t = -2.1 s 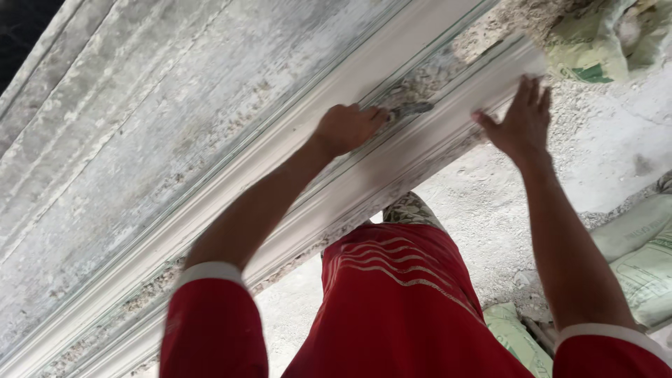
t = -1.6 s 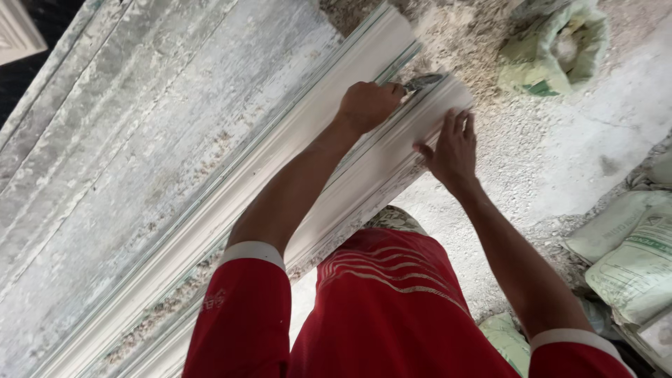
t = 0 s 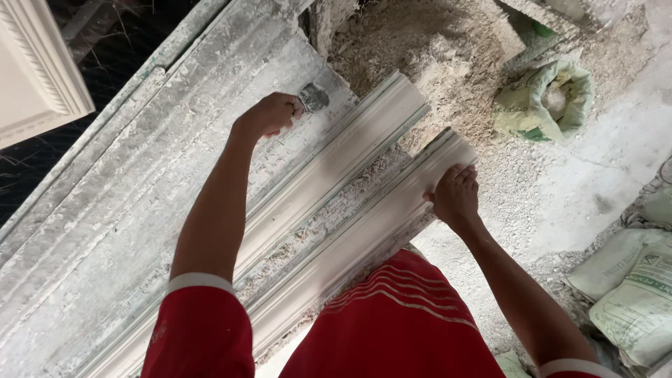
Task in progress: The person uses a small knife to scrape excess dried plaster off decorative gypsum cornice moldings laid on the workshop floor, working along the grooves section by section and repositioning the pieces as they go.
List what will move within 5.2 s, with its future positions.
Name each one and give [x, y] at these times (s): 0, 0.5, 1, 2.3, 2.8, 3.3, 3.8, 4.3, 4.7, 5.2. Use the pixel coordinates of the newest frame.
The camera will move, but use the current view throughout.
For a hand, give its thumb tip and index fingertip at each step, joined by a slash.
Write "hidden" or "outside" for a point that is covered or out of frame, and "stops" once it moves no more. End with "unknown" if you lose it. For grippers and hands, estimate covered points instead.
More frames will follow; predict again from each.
small metal putty knife: [307, 101] [332, 77] [347, 75] [275, 320] outside outside outside outside outside outside
left hand: [306, 108]/[314, 114] [310, 112]/[327, 89] [344, 80]/[333, 87] [293, 347]/[281, 337] outside outside outside outside outside outside
right hand: [424, 194]/[461, 163] [426, 194]/[463, 163] [422, 191]/[460, 161] [334, 261]/[344, 250] outside outside outside outside outside outside

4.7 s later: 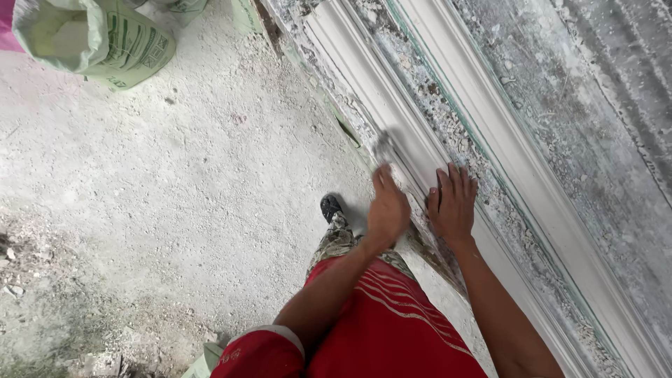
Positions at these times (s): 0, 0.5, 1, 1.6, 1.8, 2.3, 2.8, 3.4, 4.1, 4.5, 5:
small metal putty knife: [382, 150] [360, 120] [365, 129] [352, 101] [335, 79] [337, 81] [340, 99] [351, 114] [330, 135] [336, 137] [326, 129]
left hand: [395, 188]/[378, 160] [382, 163]/[366, 139] [371, 156]/[357, 138] [360, 119]/[344, 100] [354, 114]/[341, 98] [347, 98]/[329, 72] [338, 94]/[321, 68] [356, 120]/[341, 102] [332, 167]/[329, 141] [332, 165]/[334, 144] [322, 152]/[329, 134]

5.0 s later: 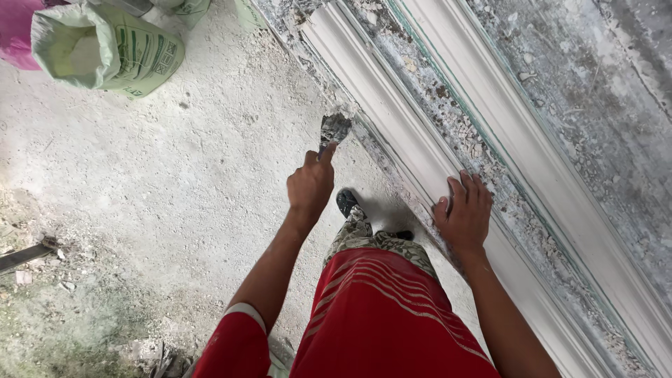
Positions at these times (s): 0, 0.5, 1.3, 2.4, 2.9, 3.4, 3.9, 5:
small metal putty knife: [332, 134] [333, 127] [337, 121] [319, 93] [307, 83] [306, 82] [302, 65] [340, 142]
left hand: [329, 159]/[335, 139] [326, 155]/[332, 135] [335, 151]/[337, 132] [326, 122]/[321, 105] [313, 111]/[313, 91] [311, 97]/[309, 78] [307, 97]/[307, 80] [337, 159]/[333, 149]

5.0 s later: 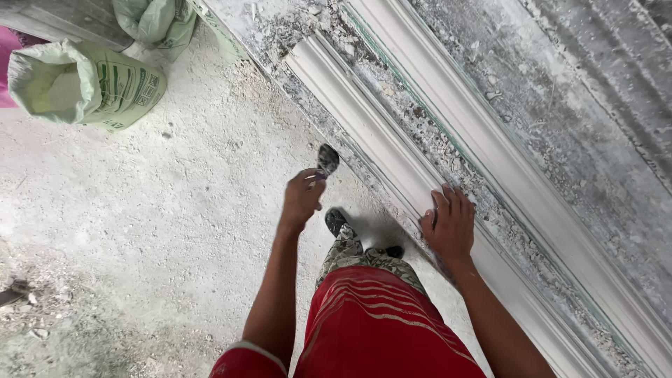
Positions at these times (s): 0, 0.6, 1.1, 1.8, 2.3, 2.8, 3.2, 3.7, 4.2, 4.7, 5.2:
small metal putty knife: [326, 165] [361, 190] [315, 209] [288, 229] [349, 170] [389, 197] [364, 170] [390, 205] [440, 258] [454, 268] [464, 271]
left hand: [323, 181]/[319, 171] [359, 199]/[357, 201] [311, 225]/[304, 216] [288, 245]/[281, 233] [320, 178]/[336, 169] [353, 188]/[365, 186] [344, 177]/[354, 178] [368, 211]/[382, 210] [407, 250]/[419, 252] [428, 267]/[437, 266] [446, 275]/[452, 273]
right hand: [431, 211]/[436, 193] [430, 211]/[435, 191] [428, 202]/[434, 182] [431, 328]/[431, 321] [399, 286]/[398, 282] [374, 315]/[375, 312] [364, 317]/[366, 315] [367, 323]/[368, 321] [365, 345]/[366, 340] [381, 370]/[380, 364] outside

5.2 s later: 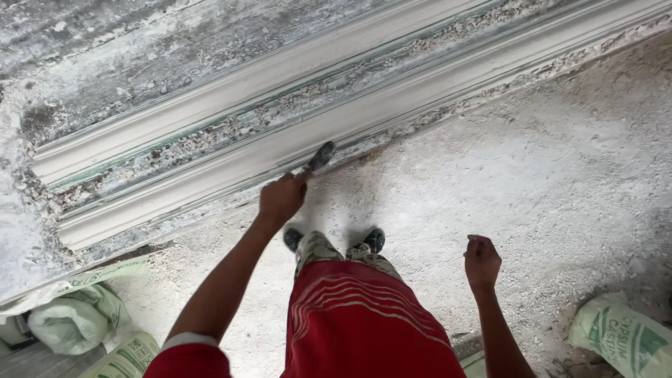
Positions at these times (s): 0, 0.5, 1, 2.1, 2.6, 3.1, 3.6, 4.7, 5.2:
small metal putty knife: [317, 161] [402, 131] [405, 135] [474, 103] [459, 111] [440, 117] [550, 67] [584, 71] [594, 67]
left hand: [313, 179]/[320, 172] [380, 155]/[388, 147] [394, 157]/[399, 148] [461, 125]/[466, 117] [455, 134]/[453, 130] [436, 137]/[438, 129] [532, 91]/[536, 84] [572, 96]/[576, 85] [594, 84]/[592, 78]
right hand: [473, 239]/[470, 237] [460, 225]/[457, 224] [468, 222]/[466, 222] [571, 73]/[579, 53] [572, 66]/[566, 38] [583, 64]/[567, 37] [626, 76]/[623, 55] outside outside

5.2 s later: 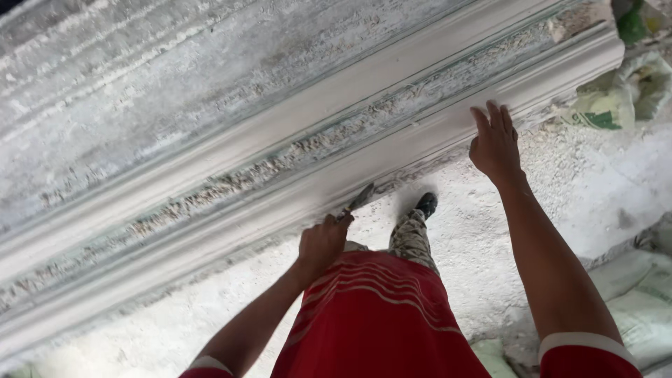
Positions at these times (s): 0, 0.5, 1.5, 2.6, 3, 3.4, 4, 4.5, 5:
small metal putty knife: [357, 202] [367, 194] [454, 147] [443, 150] [495, 125] [556, 99] [590, 83] [441, 191] [391, 192]
left hand: [353, 223]/[357, 212] [363, 217]/[366, 205] [423, 182]/[427, 166] [435, 172]/[440, 158] [494, 145]/[494, 136] [535, 133]/[533, 121] [586, 105]/[575, 103] [441, 203]/[435, 189] [404, 198]/[404, 201]
right hand: [480, 137]/[474, 109] [513, 123]/[499, 101] [517, 118]/[496, 99] [550, 175]/[551, 160] [530, 147]/[531, 131] [525, 168]/[522, 157] [567, 206]/[560, 198] [529, 178]/[520, 169] [484, 169]/[474, 161]

